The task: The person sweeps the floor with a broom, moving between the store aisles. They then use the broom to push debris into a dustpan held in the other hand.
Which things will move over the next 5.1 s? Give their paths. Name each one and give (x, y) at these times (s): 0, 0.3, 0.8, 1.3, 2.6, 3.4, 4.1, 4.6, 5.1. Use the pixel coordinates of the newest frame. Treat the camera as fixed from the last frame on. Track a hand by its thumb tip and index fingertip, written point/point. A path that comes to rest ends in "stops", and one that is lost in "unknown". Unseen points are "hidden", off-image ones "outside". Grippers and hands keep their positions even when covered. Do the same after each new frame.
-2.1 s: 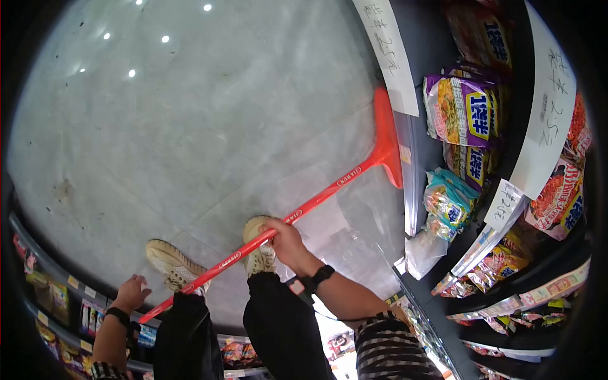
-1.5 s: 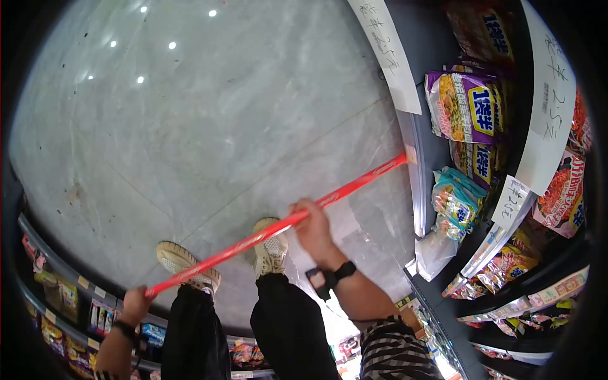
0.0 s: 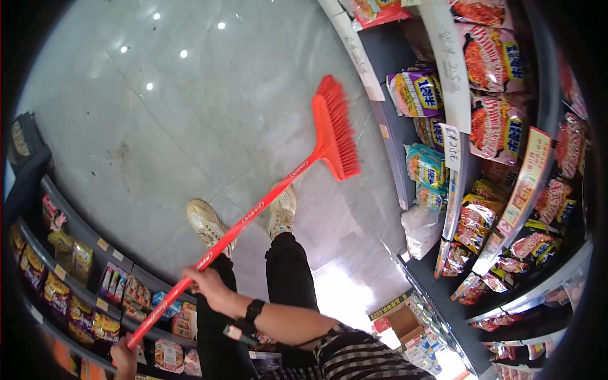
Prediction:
red broom: (255, 213) (278, 273) (208, 319) hidden hidden hidden hidden hidden outside
left hand: (132, 343)/(127, 346) (153, 368)/(144, 369) unknown
right hand: (186, 270)/(187, 278) (236, 303)/(233, 299) (183, 284)/(185, 290) (222, 365)/(237, 372) (235, 240)/(248, 248) unknown

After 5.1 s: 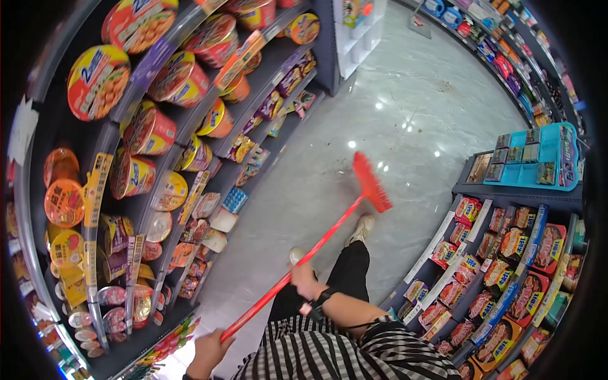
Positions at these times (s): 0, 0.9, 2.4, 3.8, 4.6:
red broom: (309, 256) (336, 213) (309, 248) (377, 227) (288, 201)
left hand: (234, 340)/(224, 338) (290, 278)/(281, 278) (267, 318)/(257, 316) (318, 298)/(307, 296) (244, 299)/(236, 304)
right hand: (287, 266)/(291, 269) (332, 214)/(331, 219) (276, 276)/(277, 280) (367, 230)/(364, 233) (269, 223)/(270, 227)

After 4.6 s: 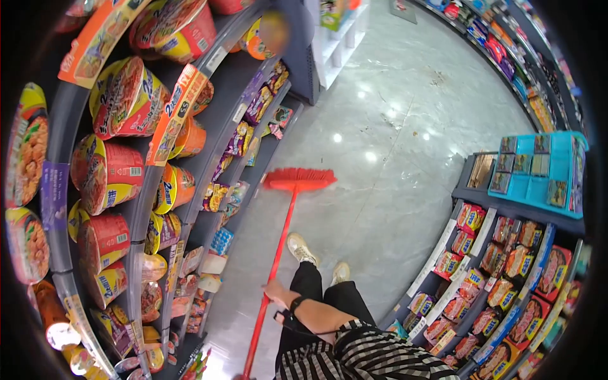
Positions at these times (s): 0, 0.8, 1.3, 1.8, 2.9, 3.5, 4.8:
red broom: (276, 263) (319, 197) (344, 156) (321, 206) hidden (388, 195) (385, 202)

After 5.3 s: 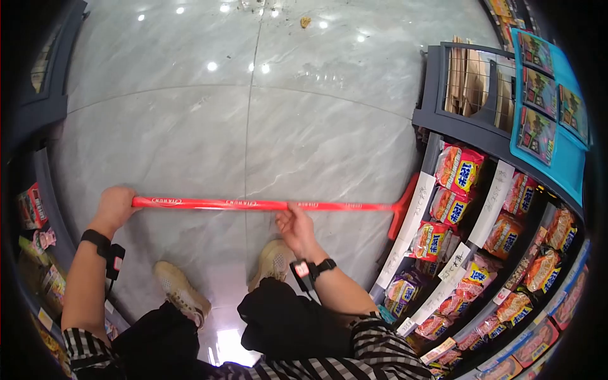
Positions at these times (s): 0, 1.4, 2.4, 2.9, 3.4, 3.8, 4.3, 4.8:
red broom: (290, 206) (294, 210) (313, 206) (347, 206) (386, 218) (302, 219) (362, 227) (342, 225)
left hand: (138, 207)/(130, 202) (81, 258)/(73, 248) (127, 215)/(117, 211) (182, 218)/(174, 212) (276, 222)/(273, 218) (77, 203)/(76, 194) (217, 216)/(216, 212) (200, 213)/(194, 203)
right hand: (292, 203)/(286, 206) (306, 205)/(302, 207) (310, 201)/(300, 208) (364, 200)/(363, 203) (362, 210)/(356, 215) (322, 206)/(312, 209) (365, 219)/(363, 224) (353, 221)/(347, 226)

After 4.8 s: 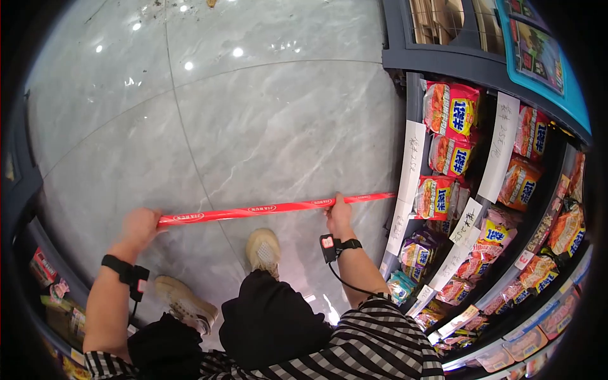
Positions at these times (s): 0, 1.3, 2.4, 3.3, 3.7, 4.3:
red broom: (318, 203) (312, 199) (249, 239) (247, 229) (287, 177) (260, 174)
left hand: (163, 229)/(156, 221) (156, 208)/(152, 208) (56, 239)/(53, 240) (55, 278)/(55, 278) (108, 204)/(104, 204) (84, 284)/(78, 279)
right hand: (337, 193)/(332, 200) (340, 191)/(332, 197) (311, 222)/(310, 228) (282, 210)/(279, 217) (356, 163)/(351, 166) (277, 154)/(269, 167)

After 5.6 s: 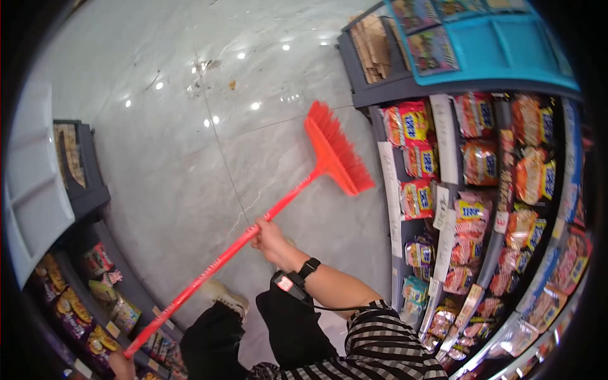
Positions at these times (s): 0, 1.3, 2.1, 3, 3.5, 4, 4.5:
right hand: (255, 218)/(252, 225) (573, 226)/(575, 258) unknown

